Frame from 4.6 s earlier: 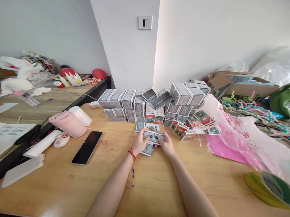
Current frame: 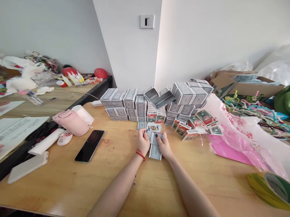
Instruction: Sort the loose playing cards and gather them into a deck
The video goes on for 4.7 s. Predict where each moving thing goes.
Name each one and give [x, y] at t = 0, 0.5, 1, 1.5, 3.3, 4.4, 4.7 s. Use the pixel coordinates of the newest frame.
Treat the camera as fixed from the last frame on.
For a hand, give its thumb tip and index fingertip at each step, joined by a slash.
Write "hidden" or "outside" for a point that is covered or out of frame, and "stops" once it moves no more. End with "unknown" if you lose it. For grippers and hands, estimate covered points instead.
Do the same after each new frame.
interlocked folded playing cards: [155, 143] [155, 145] [154, 135] [143, 124] [147, 134] [157, 133] [151, 128]
face card with grey back: [151, 144] [151, 144] [151, 144] [151, 141] [152, 145] [157, 142] [156, 136]
left hand: [145, 133]/[146, 131] [149, 135]/[148, 131] [147, 132]/[143, 130] [142, 129]/[140, 124] [140, 128]/[143, 135] [151, 133]/[151, 138] [145, 129]/[146, 134]
right hand: [157, 136]/[158, 135] [158, 136]/[159, 135] [165, 132]/[160, 134] [148, 146]/[154, 135] [151, 144]/[149, 139] [155, 138]/[154, 137] [157, 136]/[156, 136]

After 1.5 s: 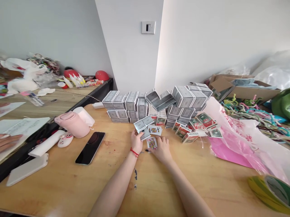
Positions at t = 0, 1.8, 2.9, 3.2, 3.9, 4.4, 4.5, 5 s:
interlocked folded playing cards: [144, 126] [148, 136] [158, 135] [152, 130] [145, 125] [148, 127] stops
face card with grey back: [152, 143] [154, 147] [158, 145] [157, 138] [156, 133] [155, 136] stops
left hand: [144, 131]/[141, 126] [141, 130]/[144, 137] [153, 135]/[152, 140] [146, 131]/[147, 136] [140, 128]/[142, 132] [142, 129]/[144, 133] stops
right hand: [149, 149]/[155, 137] [153, 146]/[150, 141] [156, 140]/[155, 139] [159, 138]/[157, 138] [159, 136]/[154, 133] [156, 139]/[158, 133] stops

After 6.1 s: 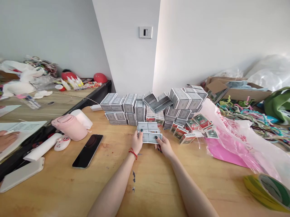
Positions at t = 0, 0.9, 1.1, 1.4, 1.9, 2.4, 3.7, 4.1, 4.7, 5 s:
interlocked folded playing cards: [147, 129] [151, 131] [151, 131] [150, 130] [149, 130] [150, 130] [154, 131] [154, 131] [152, 132] [150, 132]
left hand: [142, 132]/[143, 135] [146, 134]/[146, 135] [146, 133]/[146, 135] [146, 133]/[145, 137] [149, 135]/[150, 135] [149, 135]/[149, 133] [150, 136]/[145, 135] [149, 136]/[149, 137] [145, 132]/[147, 135] [144, 133]/[143, 133]
right hand: [157, 137]/[158, 141] [154, 138]/[155, 141] [154, 137]/[154, 141] [156, 136]/[156, 140] [157, 136]/[156, 141] [157, 136]/[156, 137] [153, 139]/[150, 139] [156, 137]/[152, 139] [158, 136]/[156, 140] [159, 135]/[155, 135]

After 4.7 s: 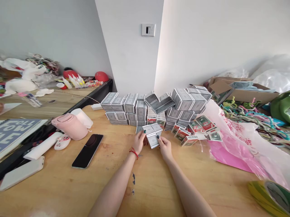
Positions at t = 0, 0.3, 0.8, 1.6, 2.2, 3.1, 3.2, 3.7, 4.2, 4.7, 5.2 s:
interlocked folded playing cards: [153, 133] [151, 133] [149, 129] [149, 132] [142, 127] [141, 128] [140, 128] [140, 130] [142, 129] [143, 134] [143, 135]
playing card with grey back: hidden hidden hidden hidden [160, 134] [156, 138] [155, 139] [154, 141] [158, 138] [159, 140] [159, 140]
left hand: [146, 133]/[147, 136] [144, 134]/[144, 134] [147, 136]/[144, 131] [146, 138]/[147, 135] [141, 134]/[139, 131] [140, 133]/[139, 130] [140, 133]/[139, 130] [136, 130]/[137, 130] [139, 131]/[140, 130] [142, 137]/[143, 133] [142, 137]/[143, 133]
right hand: [159, 137]/[157, 141] [160, 136]/[156, 136] [156, 141]/[153, 140] [160, 141]/[156, 140] [164, 136]/[162, 137] [161, 137]/[158, 137] [159, 138]/[157, 137] [158, 140]/[155, 141] [161, 138]/[160, 138] stops

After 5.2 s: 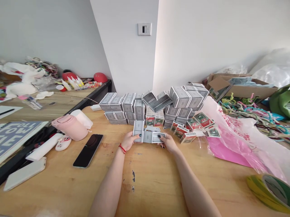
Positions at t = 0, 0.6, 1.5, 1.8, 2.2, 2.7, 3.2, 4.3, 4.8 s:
left hand: [141, 136]/[142, 132] [142, 137]/[143, 133] [142, 136]/[143, 131] [142, 136]/[143, 131] [142, 136]/[143, 131] [144, 136]/[145, 131] [147, 136]/[145, 132] [149, 139]/[146, 132] [147, 138]/[148, 135]
right hand: [159, 136]/[159, 138] [158, 138]/[158, 139] [158, 138]/[158, 141] [158, 138]/[158, 142] [157, 138]/[157, 142] [157, 135]/[156, 139] [156, 137]/[158, 138] [154, 138]/[155, 137] [161, 133]/[157, 133]

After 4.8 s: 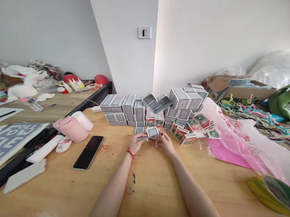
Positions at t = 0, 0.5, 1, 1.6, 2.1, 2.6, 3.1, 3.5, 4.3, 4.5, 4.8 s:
interlocked folded playing cards: [148, 134] [145, 138] [146, 144] [146, 143] [145, 144] [146, 145] [146, 145] [146, 147] [148, 152] [150, 152] [149, 135]
playing card with grey back: [154, 136] [155, 134] [152, 138] [152, 137] [151, 137] [152, 138] [152, 139] [152, 140] [154, 143] [155, 142] hidden
left hand: [147, 139]/[148, 137] [139, 132]/[141, 128] [147, 139]/[147, 136] [147, 137]/[146, 134] [147, 138]/[147, 136] [148, 139]/[147, 136] [148, 140]/[148, 136] [149, 141]/[148, 137] [146, 139]/[151, 140] [148, 143]/[151, 142] [143, 136]/[144, 132]
right hand: [161, 134]/[157, 134] [158, 136]/[157, 133] [157, 138]/[158, 142] [158, 138]/[158, 138] [156, 139]/[155, 140] [155, 138]/[159, 141] [158, 136]/[153, 134] [157, 137]/[155, 141] [157, 138]/[156, 143] [159, 135]/[156, 136] [156, 140]/[155, 135]

